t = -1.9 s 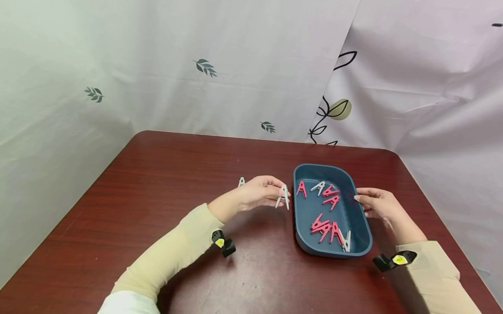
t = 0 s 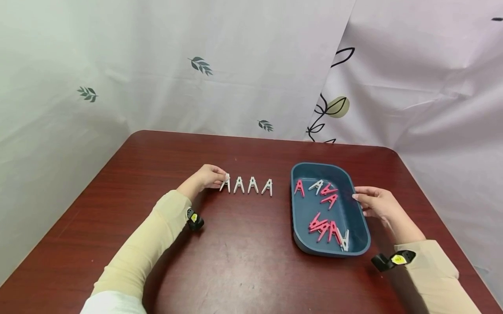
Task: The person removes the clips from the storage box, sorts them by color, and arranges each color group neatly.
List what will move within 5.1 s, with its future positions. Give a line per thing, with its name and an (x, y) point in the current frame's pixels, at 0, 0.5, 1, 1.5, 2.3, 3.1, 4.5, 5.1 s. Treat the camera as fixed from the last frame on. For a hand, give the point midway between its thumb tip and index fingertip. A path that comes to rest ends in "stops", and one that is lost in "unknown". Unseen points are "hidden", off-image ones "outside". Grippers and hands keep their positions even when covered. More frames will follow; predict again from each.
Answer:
white clothespin: (345, 241) (345, 241) (345, 241) (345, 241) (345, 241) (345, 241) (338, 244) (333, 244)
left hand: (223, 178) (221, 179) (221, 170) (251, 171) (305, 206) (338, 231) (342, 248) (333, 247)

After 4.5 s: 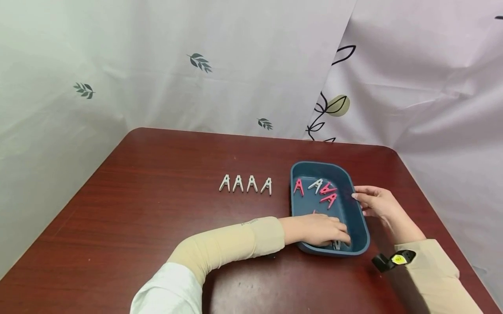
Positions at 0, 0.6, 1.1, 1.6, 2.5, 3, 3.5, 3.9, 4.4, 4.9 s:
white clothespin: (337, 244) (333, 244) (335, 243) (340, 236) (335, 216) (323, 205) (301, 192) (281, 180) (251, 173) (230, 170)
left hand: (341, 248) (332, 247) (337, 247) (342, 244) (337, 221) (326, 200) (304, 184) (283, 173) (253, 165) (230, 163)

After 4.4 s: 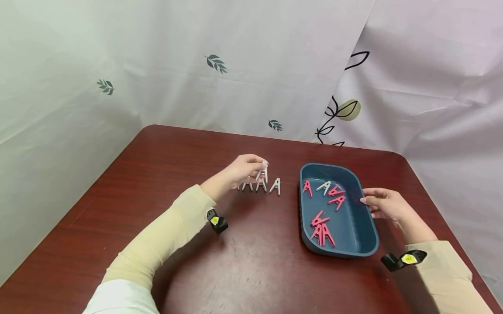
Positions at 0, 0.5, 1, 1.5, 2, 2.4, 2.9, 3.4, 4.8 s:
white clothespin: (263, 172) (242, 168) (226, 170) (223, 176) stops
left hand: (264, 165) (241, 162) (224, 165) (220, 171) (218, 174) (217, 168) (238, 159) (266, 161) (320, 178)

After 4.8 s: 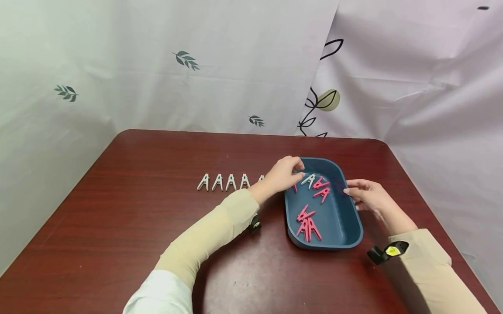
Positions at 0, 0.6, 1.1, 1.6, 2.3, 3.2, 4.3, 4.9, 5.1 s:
white clothespin: (309, 180) (309, 180) hidden hidden (315, 178) (318, 171) (303, 171) (289, 169) (282, 167)
left hand: (302, 172) (314, 172) (315, 177) (313, 181) (310, 181) (319, 176) (305, 174) (291, 166) (283, 163)

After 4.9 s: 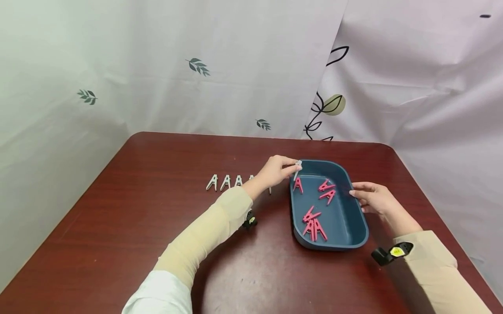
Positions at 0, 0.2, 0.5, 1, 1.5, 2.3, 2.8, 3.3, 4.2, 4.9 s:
white clothespin: (297, 169) (290, 167) (277, 164) (258, 161) (236, 162) (208, 165) (199, 173) (198, 180) stops
left hand: (299, 166) (290, 163) (276, 160) (256, 158) (234, 158) (204, 163) (195, 171) (195, 177) (191, 171) (236, 173)

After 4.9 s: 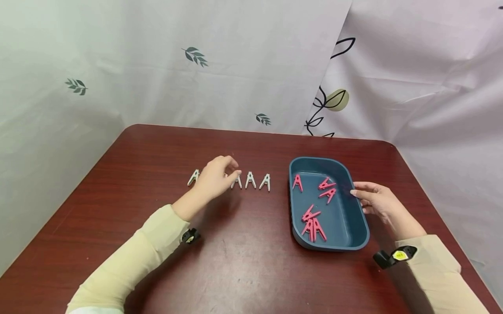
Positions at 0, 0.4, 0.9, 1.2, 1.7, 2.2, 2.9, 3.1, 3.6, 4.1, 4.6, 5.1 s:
red clothespin: (310, 214) (310, 214) (310, 214) (310, 214) (310, 214) (310, 214) (314, 216) (312, 217) (312, 216) (318, 211) (319, 195) (306, 183)
left hand: (234, 170) (266, 187) (297, 202) (308, 210) (317, 215) (317, 220) (314, 217) (314, 217) (312, 216) (319, 215) (319, 200) (307, 180)

